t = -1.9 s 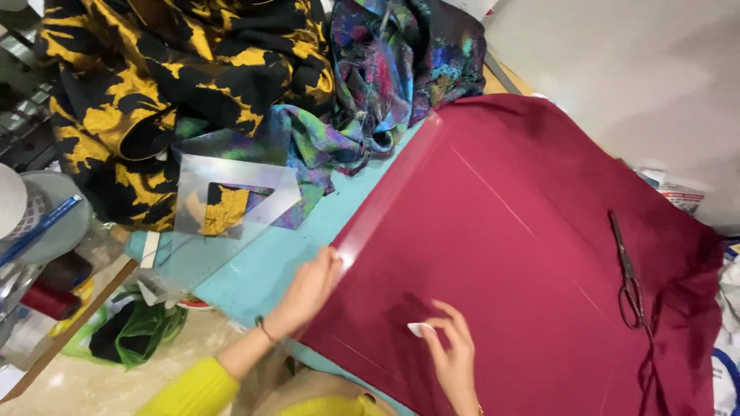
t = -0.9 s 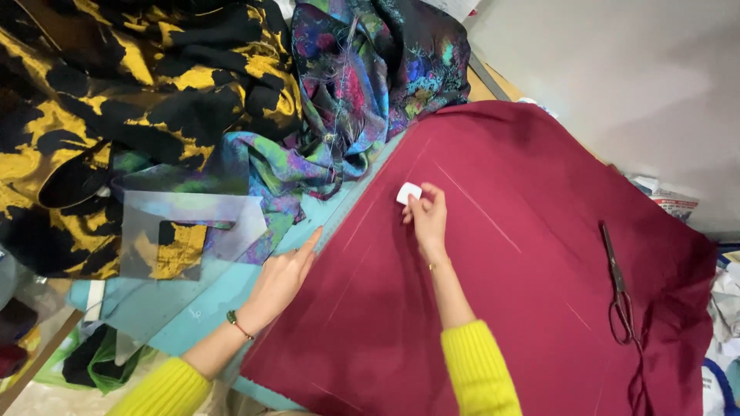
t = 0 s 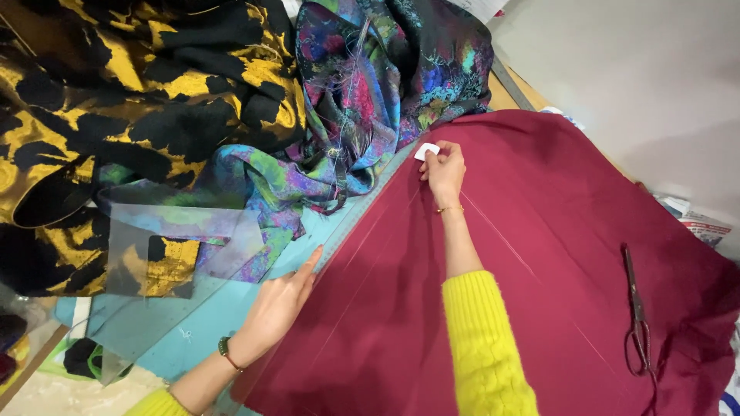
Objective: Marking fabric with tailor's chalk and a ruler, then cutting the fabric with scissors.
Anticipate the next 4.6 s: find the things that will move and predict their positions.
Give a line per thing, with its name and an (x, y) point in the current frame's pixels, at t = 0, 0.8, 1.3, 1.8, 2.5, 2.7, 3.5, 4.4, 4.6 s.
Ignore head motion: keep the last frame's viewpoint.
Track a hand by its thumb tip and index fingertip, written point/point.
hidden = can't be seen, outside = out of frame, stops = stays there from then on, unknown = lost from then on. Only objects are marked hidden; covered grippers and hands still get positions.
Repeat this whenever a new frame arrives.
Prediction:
clear straight ruler: (325, 254) (320, 264) (316, 272) (320, 271) (321, 268) (321, 269) (408, 304) (527, 272) (526, 261)
white tailor's chalk: (427, 153) (356, 258) (346, 261) (298, 353) (295, 340) outside outside (540, 377) (541, 358)
left hand: (311, 282)/(319, 248) (308, 285)/(317, 256) (311, 286)/(318, 261) (312, 283)/(318, 259) (314, 281)/(320, 256) (315, 275)/(321, 251) (389, 335)/(393, 304) (294, 385)/(274, 354) (259, 380)/(227, 354)
right hand: (432, 152)/(435, 146) (362, 261)/(365, 245) (347, 265)/(353, 251) (302, 356)/(302, 335) (296, 345)/(300, 328) outside outside/(360, 408) (546, 378)/(539, 390) (545, 358)/(544, 367)

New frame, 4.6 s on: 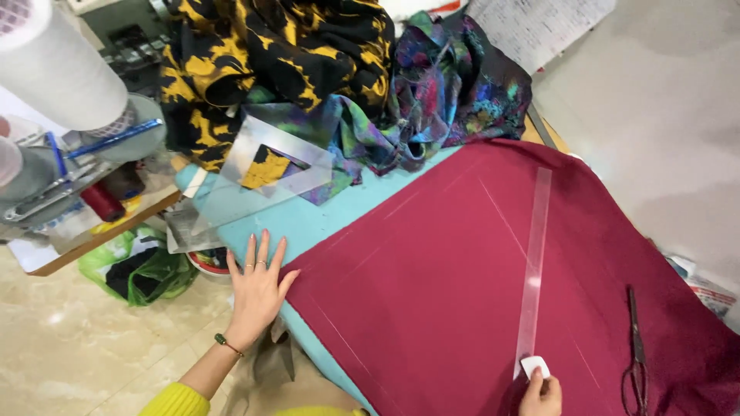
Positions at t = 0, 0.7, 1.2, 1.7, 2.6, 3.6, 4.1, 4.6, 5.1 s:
clear straight ruler: (534, 274) (531, 286) (533, 287) (537, 289) (469, 383) (403, 389) (397, 379) (390, 386) (395, 386)
white tailor's chalk: (535, 367) (512, 406) (513, 390) (525, 397) outside outside outside outside outside
left hand: (298, 271)/(284, 239) (367, 326)/(377, 296) (384, 363)/(403, 334) (389, 366)/(406, 341) (435, 371)/(408, 348) (394, 367)/(383, 339) (394, 364)/(391, 347) outside outside
right hand: (539, 367)/(537, 378) (517, 412)/(512, 415) (515, 390)/(516, 398) (535, 400)/(524, 399) outside outside outside outside outside

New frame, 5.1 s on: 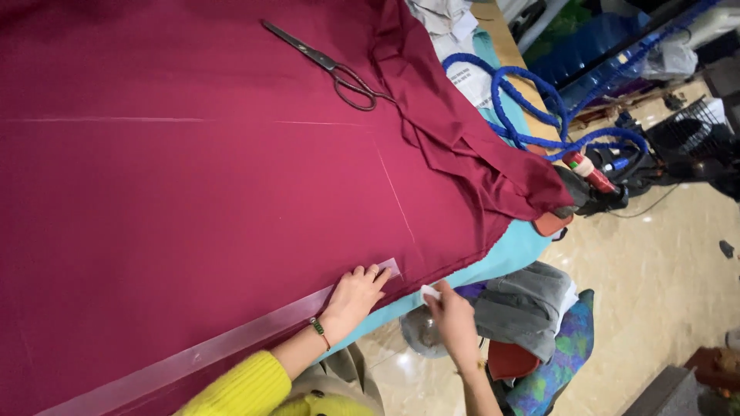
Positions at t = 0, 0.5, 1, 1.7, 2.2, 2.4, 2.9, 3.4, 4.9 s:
clear straight ruler: (225, 344) (226, 346) (218, 344) (192, 270) (180, 226) (185, 227) (171, 234) (191, 232) (192, 206)
white tailor's chalk: (430, 294) (354, 284) (314, 299) (306, 251) (279, 205) (277, 205) (320, 188) (377, 187) (315, 193)
left hand: (382, 293)/(388, 269) (292, 329)/(266, 313) (271, 335)/(235, 316) (242, 263)/(221, 263) (203, 217)/(189, 217) (208, 218)/(192, 218) (207, 223)/(194, 215) (344, 220)/(347, 199) (221, 197)/(202, 200)
right hand: (427, 296)/(432, 298) (354, 286)/(359, 285) (310, 300)/(314, 296) (302, 250)/(310, 247) (278, 205)/(286, 207) (275, 205)/(284, 208) (322, 187)/(325, 192) (377, 191)/(381, 179) (317, 191)/(320, 187)

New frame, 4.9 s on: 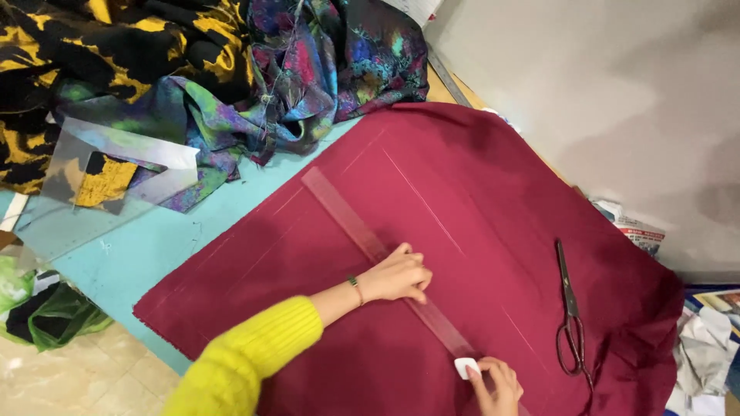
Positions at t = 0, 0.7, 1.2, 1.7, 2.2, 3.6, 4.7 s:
clear straight ruler: (397, 278) (439, 245) (436, 244) (429, 246) (421, 239) (414, 234) outside
white tailor's chalk: (467, 367) (491, 313) (489, 310) (546, 383) (542, 366) outside outside
left hand: (425, 305)/(415, 292) (441, 233)/(436, 218) (435, 233)/(432, 212) (465, 294)/(473, 289) (501, 371)/(515, 359) (440, 263)/(435, 250) (492, 411)/(494, 377)
right hand: (470, 369)/(474, 368) (495, 315)/(493, 318) (493, 310)/(492, 313) (550, 387)/(555, 387) (541, 367)/(550, 364) outside outside

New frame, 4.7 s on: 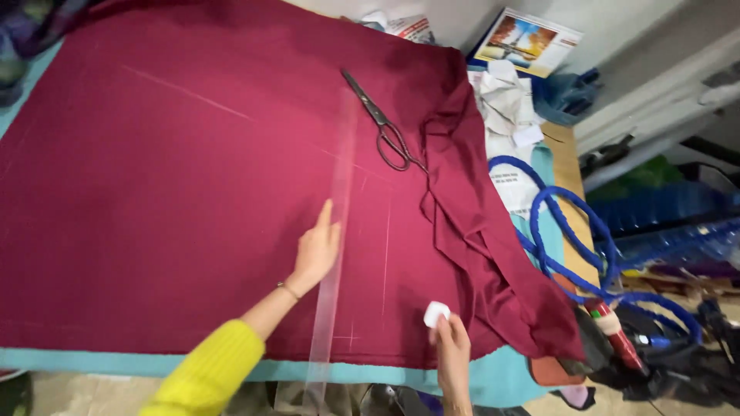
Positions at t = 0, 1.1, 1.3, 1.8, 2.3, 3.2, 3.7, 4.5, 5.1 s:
clear straight ruler: (333, 245) (348, 251) (348, 251) (347, 252) (349, 251) stops
white tailor's chalk: (436, 314) (385, 168) (383, 164) (397, 153) (388, 166) (372, 229) (381, 185) (380, 205) (367, 314)
left hand: (336, 226)/(328, 201) (348, 248)/(346, 221) (347, 248)/(346, 221) (346, 251)/(345, 225) (349, 251)/(346, 224) (351, 251)/(348, 223) (350, 251)/(346, 224) (353, 250)/(349, 224) (357, 249)/(350, 221)
right hand: (441, 318)/(436, 322) (386, 168)/(389, 160) (384, 164)/(387, 155) (400, 154)/(404, 146) (389, 165)/(392, 156) (377, 227)/(370, 220) (382, 186)/(382, 176) (382, 207)/(381, 197) (373, 312)/(362, 305)

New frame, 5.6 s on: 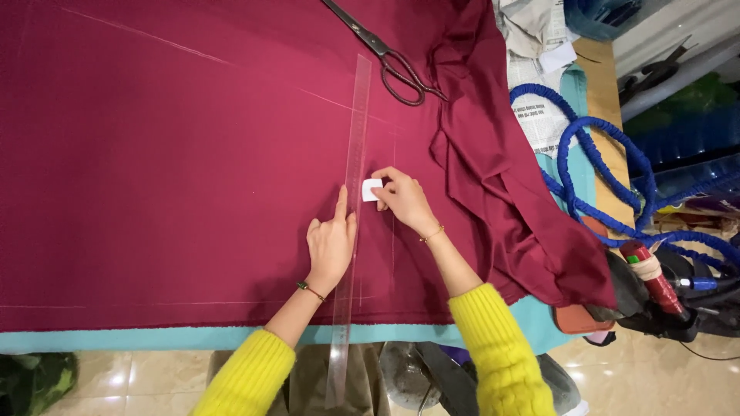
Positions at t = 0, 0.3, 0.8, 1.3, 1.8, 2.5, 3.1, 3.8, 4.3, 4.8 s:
clear straight ruler: (349, 222) (348, 221) (350, 217) (342, 208) (322, 203) (303, 214) (152, 291) (66, 309) (157, 148) (117, 288)
white tailor's chalk: (372, 190) (371, 189) (365, 262) (378, 339) (368, 348) (397, 331) (330, 292) (293, 345) (428, 295) (379, 345)
left hand: (353, 217)/(343, 188) (352, 217)/(343, 188) (353, 217)/(345, 189) (342, 215)/(330, 187) (332, 241)/(312, 214) (313, 262)/(297, 237) (205, 303)/(167, 290) (154, 332)/(159, 312) (41, 259)/(51, 264) (147, 280)/(115, 288)
right hand: (375, 192)/(371, 178) (375, 192)/(372, 179) (372, 267)/(364, 253) (380, 339)/(387, 346) (371, 347)/(371, 352) (399, 332)/(401, 335) (331, 292)/(334, 291) (296, 341)/(296, 335) (432, 300)/(428, 300) (383, 351)/(373, 360)

